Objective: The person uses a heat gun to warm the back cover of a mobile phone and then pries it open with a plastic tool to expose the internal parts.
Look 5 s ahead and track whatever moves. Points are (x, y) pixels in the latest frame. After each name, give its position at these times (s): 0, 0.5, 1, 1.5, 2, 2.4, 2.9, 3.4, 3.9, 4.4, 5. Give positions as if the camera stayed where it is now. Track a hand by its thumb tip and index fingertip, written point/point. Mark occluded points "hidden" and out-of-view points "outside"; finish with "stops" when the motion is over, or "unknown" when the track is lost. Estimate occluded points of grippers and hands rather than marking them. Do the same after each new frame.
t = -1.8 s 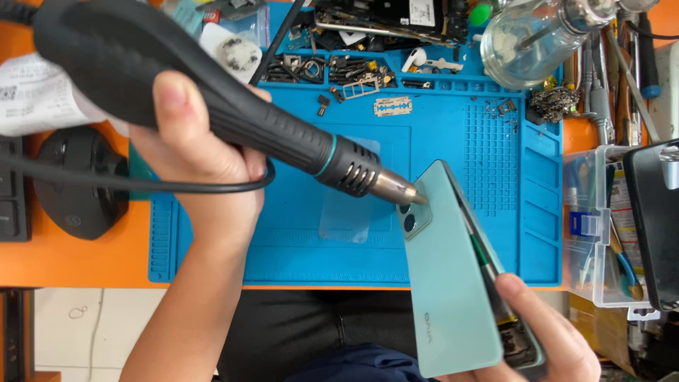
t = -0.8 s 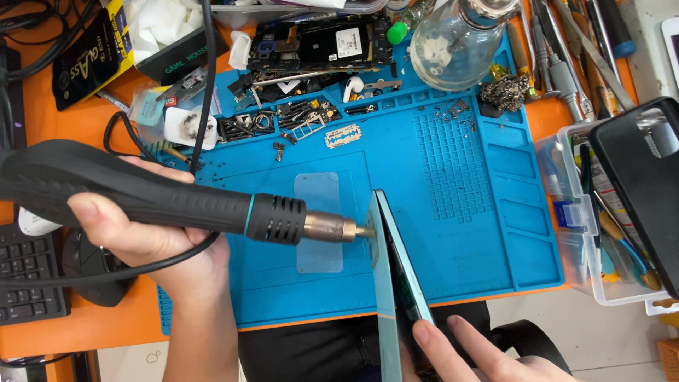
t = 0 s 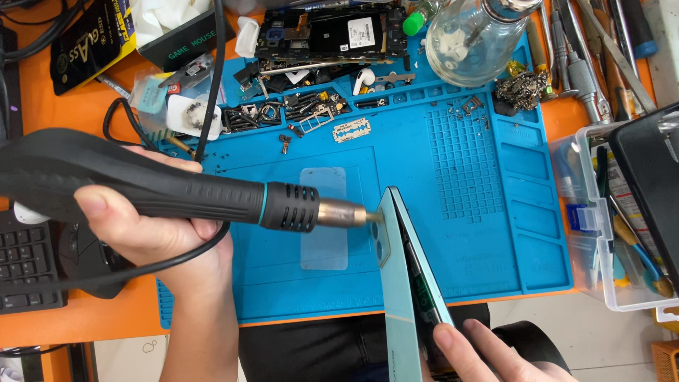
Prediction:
black heat gun: (182, 192) (187, 197) (187, 200) (186, 201) (180, 212) (156, 204) (171, 217) (224, 182) (210, 188) (207, 188) (205, 191)
mint green Vivo phone: (410, 289) (412, 289) (414, 287) (415, 288) (462, 288) (458, 280) (488, 255) (478, 236) (469, 239) stops
left hand: (84, 204)/(155, 153) (89, 205)/(158, 154) (85, 216)/(112, 146) (90, 208)/(157, 167) (115, 213)/(180, 203) (108, 205)/(171, 205) (129, 199)/(132, 209) (192, 171)/(191, 204) (168, 174)/(176, 189) (164, 173)/(175, 187) (155, 179)/(168, 181)
right hand: outside/(434, 337) outside/(443, 320) (438, 378)/(444, 323) (439, 379)/(443, 326) (503, 336)/(521, 285) (442, 306)/(481, 313) (498, 328)/(542, 287) (490, 306)/(529, 267) (478, 310)/(510, 272) (482, 311)/(513, 280) (483, 314)/(513, 281)

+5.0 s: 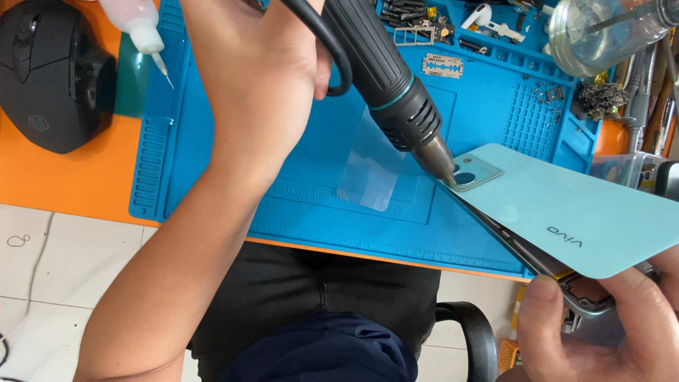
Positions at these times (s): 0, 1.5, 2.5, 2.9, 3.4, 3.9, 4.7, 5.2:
black heat gun: (354, 34) (351, 19) outside outside outside outside (339, 20) (336, 23)
mint green Vivo phone: (552, 212) (545, 226) (509, 242) (502, 243) (506, 244) (506, 242) (568, 207) (565, 205)
right hand: (544, 282)/(588, 259) (512, 298)/(565, 303) (514, 307)/(502, 285) (506, 307)/(505, 280) (519, 330)/(507, 291) (523, 320)/(511, 281) (539, 282)/(573, 261) (536, 274)/(572, 258)

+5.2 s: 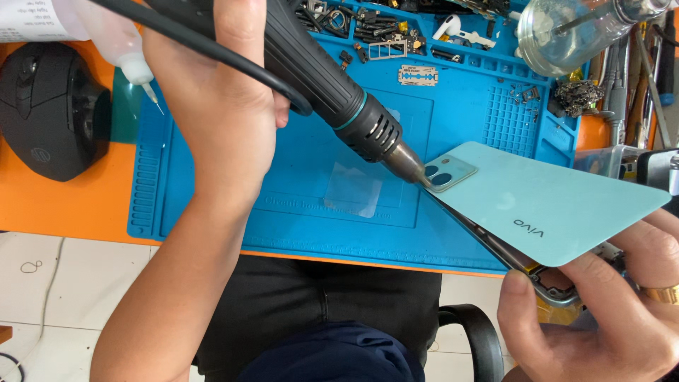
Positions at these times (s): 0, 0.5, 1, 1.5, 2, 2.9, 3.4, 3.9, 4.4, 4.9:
mint green Vivo phone: (536, 204) (535, 202) (535, 202) (533, 202) (533, 203) (471, 205) (522, 209) (548, 217) (535, 207) (531, 219)
left hand: outside/(238, 34) outside/(238, 28) outside/(239, 41) outside/(236, 33) outside/(234, 5) unknown
right hand: (513, 273)/(547, 255) (512, 270)/(549, 259) (513, 269)/(547, 259) (514, 269)/(547, 256) (513, 272)/(542, 255) (502, 248)/(513, 205) (523, 270)/(528, 260) (555, 271)/(563, 269) (539, 277)/(556, 257) (528, 295)/(538, 273)

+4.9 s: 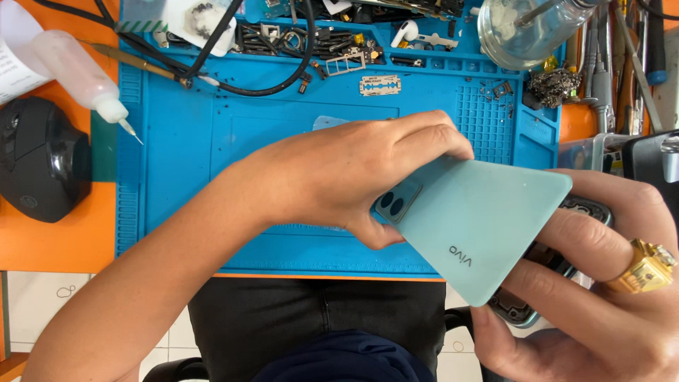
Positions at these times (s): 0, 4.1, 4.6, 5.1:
mint green Vivo phone: (477, 221) hidden hidden (474, 239)
clear plastic prying sheet: hidden (352, 268) (344, 287) (344, 277)
left hand: (397, 250)/(458, 173) (319, 208)/(322, 212) (339, 236)/(343, 228) (346, 225)/(338, 238)

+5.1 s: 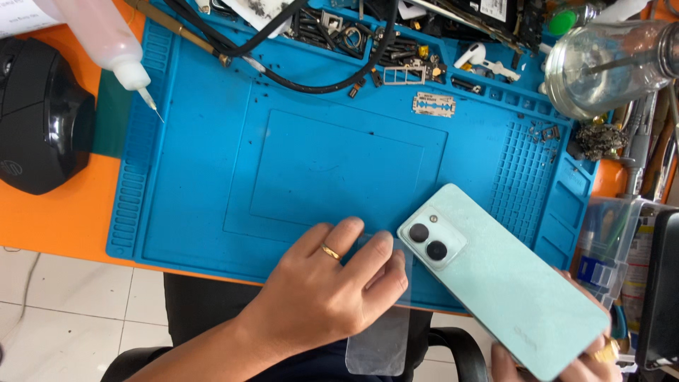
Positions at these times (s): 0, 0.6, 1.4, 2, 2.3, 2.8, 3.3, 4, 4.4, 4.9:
mint green Vivo phone: (504, 281) (475, 271) (474, 252) (453, 245) (455, 243) (451, 250) (445, 252) (446, 243) (453, 249) (446, 253)
clear plastic prying sheet: (380, 308) (376, 305) (398, 308) (397, 288) (412, 284) (393, 270) (373, 266) (351, 281) (338, 291) (340, 260)
left hand: (399, 258)/(388, 271) (384, 273)/(376, 210) (424, 274)/(400, 237) (412, 233)/(402, 243) (416, 225)/(408, 236) (411, 226)/(393, 230) (401, 226)/(391, 228) (383, 233)/(365, 244) (383, 236)/(368, 250) (395, 214)/(374, 224)
right hand: (502, 322)/(545, 310) (468, 339)/(566, 299) (423, 260)/(493, 166) (405, 266)/(492, 185) (409, 260)/(502, 190) (409, 267)/(488, 191) (407, 268)/(471, 187) (402, 271)/(430, 183) (402, 278)/(424, 190) (405, 292)/(404, 201)

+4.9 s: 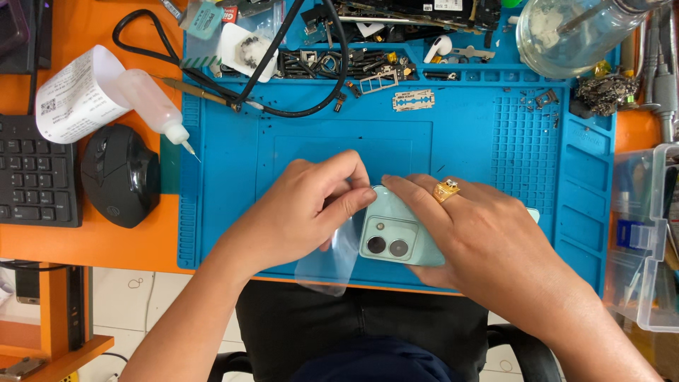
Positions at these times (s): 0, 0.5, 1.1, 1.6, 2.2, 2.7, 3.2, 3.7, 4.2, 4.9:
mint green Vivo phone: (448, 231) (459, 218) (465, 249) (461, 246) (458, 238) (456, 244) (461, 253) stops
clear plastic prying sheet: (333, 244) (358, 198) (363, 238) (351, 246) (350, 268) (355, 272) stops
left hand: (375, 199)/(360, 210) (355, 196)/(369, 195) (329, 234)/(353, 235) (330, 232)/(350, 239) (343, 241)/(345, 239) (317, 222)/(327, 254) (318, 230)/(332, 254) (321, 232)/(335, 254) (325, 234)/(336, 255) (326, 236)/(337, 254)
right hand: (419, 275)/(393, 189) (416, 254)/(414, 183) (435, 282)/(436, 284) (419, 279)/(420, 285) (440, 309)/(414, 266) (433, 344)/(395, 272) (440, 325)/(407, 289) (442, 322)/(405, 273) (442, 331)/(413, 296) (441, 317)/(407, 271)

